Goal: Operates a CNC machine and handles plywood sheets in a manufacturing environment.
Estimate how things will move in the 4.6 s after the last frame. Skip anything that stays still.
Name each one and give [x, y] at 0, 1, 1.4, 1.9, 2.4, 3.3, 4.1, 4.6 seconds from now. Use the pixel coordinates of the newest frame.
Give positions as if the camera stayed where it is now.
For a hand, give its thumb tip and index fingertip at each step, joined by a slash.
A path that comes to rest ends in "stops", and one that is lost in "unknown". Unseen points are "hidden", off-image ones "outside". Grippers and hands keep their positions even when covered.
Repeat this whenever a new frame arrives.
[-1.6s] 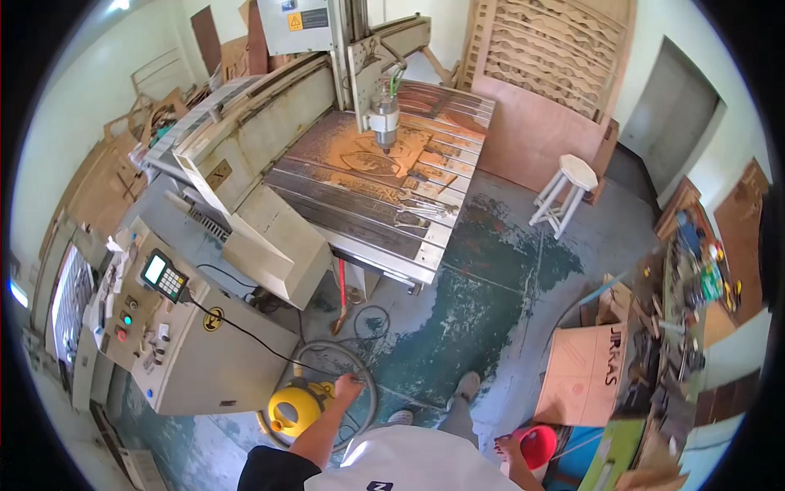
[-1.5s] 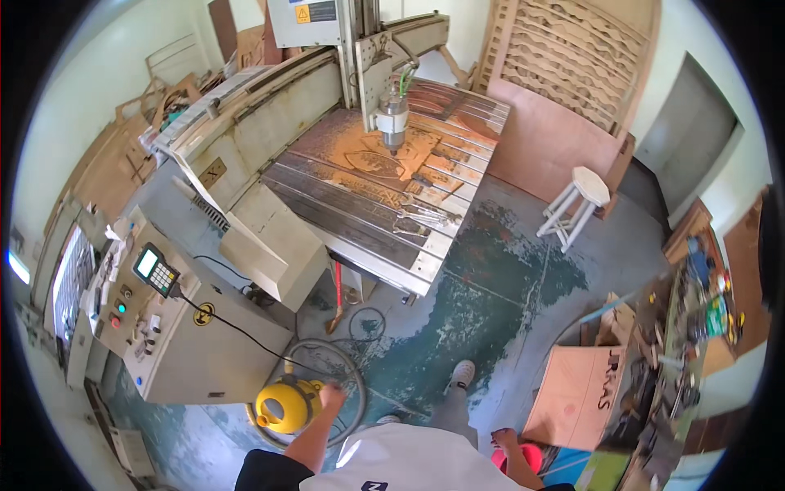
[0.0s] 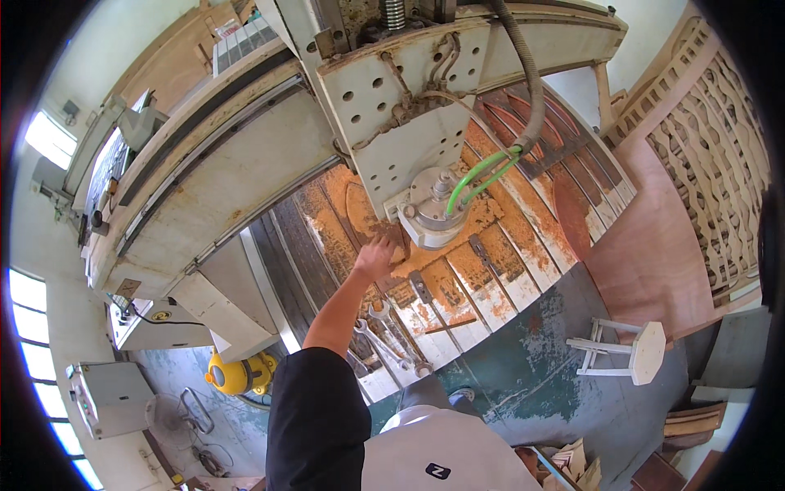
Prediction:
leaf-shaped wooden piece: [365, 216] [352, 221] [349, 221] [349, 228] [367, 304] [589, 276] [526, 330] outside
left hand: [392, 263]/[389, 241] [366, 252]/[356, 255] [359, 262]/[351, 261] [355, 262]/[348, 261] [341, 340]/[341, 337] [508, 336]/[496, 331] [482, 454]/[469, 455] outside
right hand: [518, 449]/[515, 455] [519, 441]/[516, 444] [518, 438]/[517, 439] [517, 435]/[519, 433] [528, 403]/[530, 400] [583, 305]/[582, 299] [550, 319]/[541, 314] outside

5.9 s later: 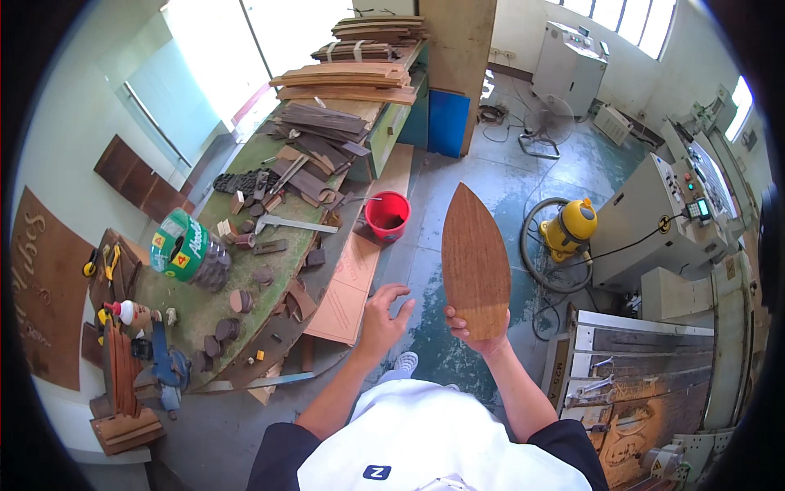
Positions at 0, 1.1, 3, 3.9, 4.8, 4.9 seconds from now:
leaf-shaped wooden piece: [475, 263] [411, 294] [381, 301] [441, 298] [388, 317] [395, 315]
left hand: [411, 301]/[407, 293] [405, 327]/[404, 305] [374, 336]/[372, 315] [427, 323]/[427, 306] [370, 326]/[369, 322] [377, 323]/[377, 320]
right hand: [505, 295]/[455, 290] [448, 325]/[446, 305] [440, 349]/[445, 348] [475, 353]/[483, 352] [454, 456]/[447, 459] [456, 453]/[450, 456]

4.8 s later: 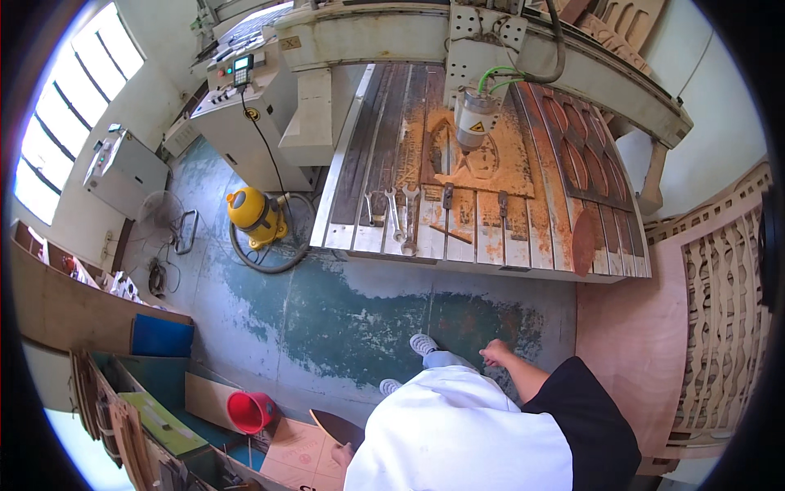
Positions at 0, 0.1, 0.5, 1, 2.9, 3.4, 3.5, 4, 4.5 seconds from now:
leaf-shaped wooden piece: [337, 428] [334, 423] [332, 416] [338, 422] [333, 409] stops
left hand: [349, 444]/[346, 445] [344, 439]/[341, 439] [341, 430]/[338, 429] [348, 438]/[346, 437] [343, 427]/[343, 422] unknown

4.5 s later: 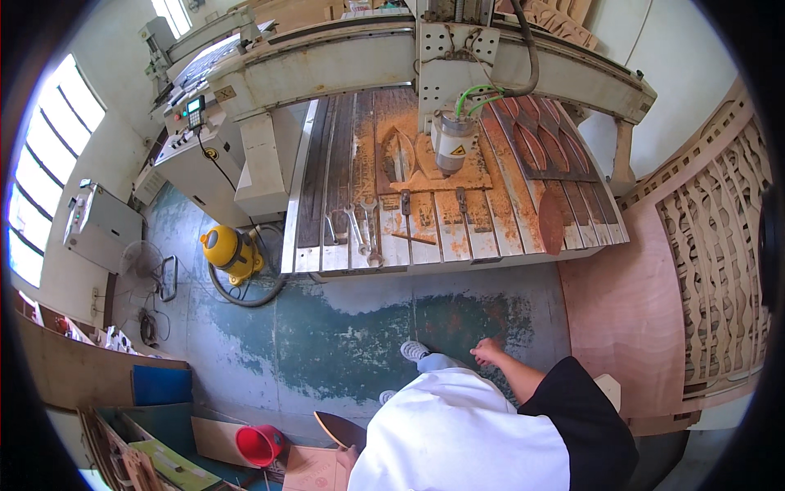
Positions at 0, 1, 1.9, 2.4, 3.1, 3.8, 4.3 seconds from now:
leaf-shaped wooden piece: [341, 430] [340, 430] [335, 427] [293, 386] [326, 291] [361, 223] [361, 225]
left hand: [354, 446]/[351, 442] [353, 446]/[350, 442] [345, 440]/[342, 439] [305, 405]/[302, 402] [324, 327]/[322, 323] [345, 431]/[343, 432] [254, 389]/[252, 389]
right hand: [470, 351]/[475, 353] [470, 347]/[475, 350] [462, 342]/[466, 346] [432, 327]/[437, 329] [374, 297]/[365, 294] [378, 247]/[377, 244] [395, 260]/[404, 259]

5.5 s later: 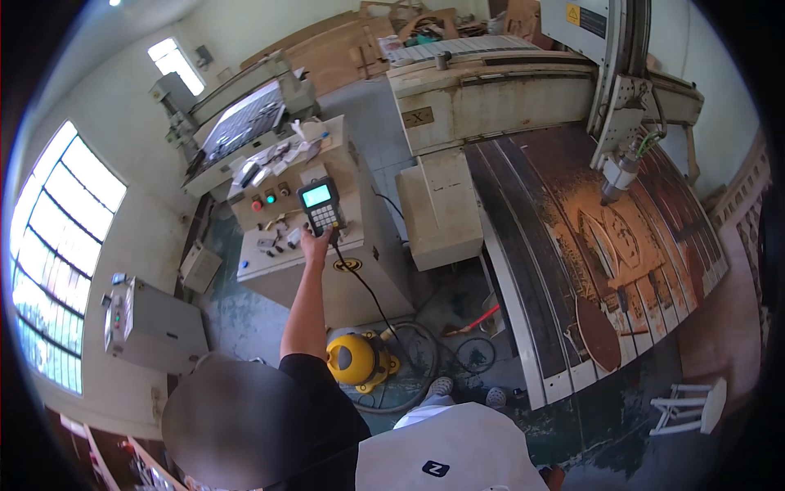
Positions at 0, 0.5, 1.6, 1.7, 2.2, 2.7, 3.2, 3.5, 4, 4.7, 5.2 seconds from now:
left hand: [327, 229]/[309, 225] [332, 225]/[324, 213] stops
right hand: [553, 464]/[547, 465] [508, 477]/[507, 476] [513, 464]/[513, 464] stops

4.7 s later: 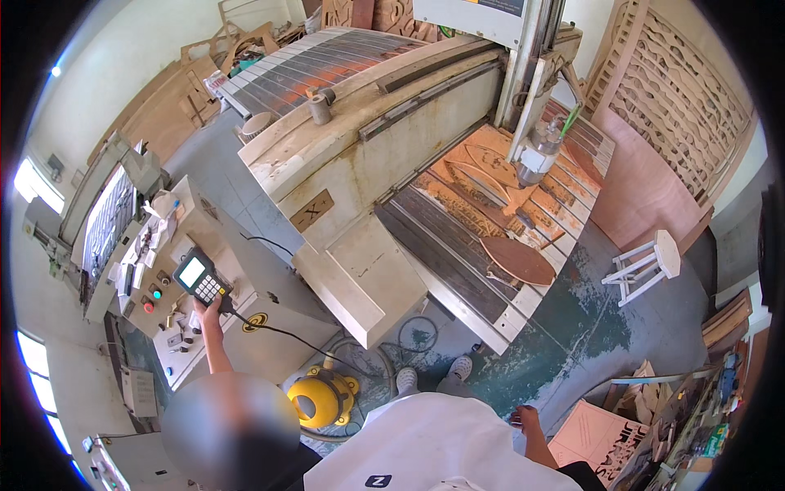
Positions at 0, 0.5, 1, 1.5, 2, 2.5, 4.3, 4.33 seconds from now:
right hand: [518, 408]/[516, 408] [517, 408]/[516, 409] [512, 392]/[511, 393] [518, 399]/[516, 398] [517, 404]/[515, 405] stops

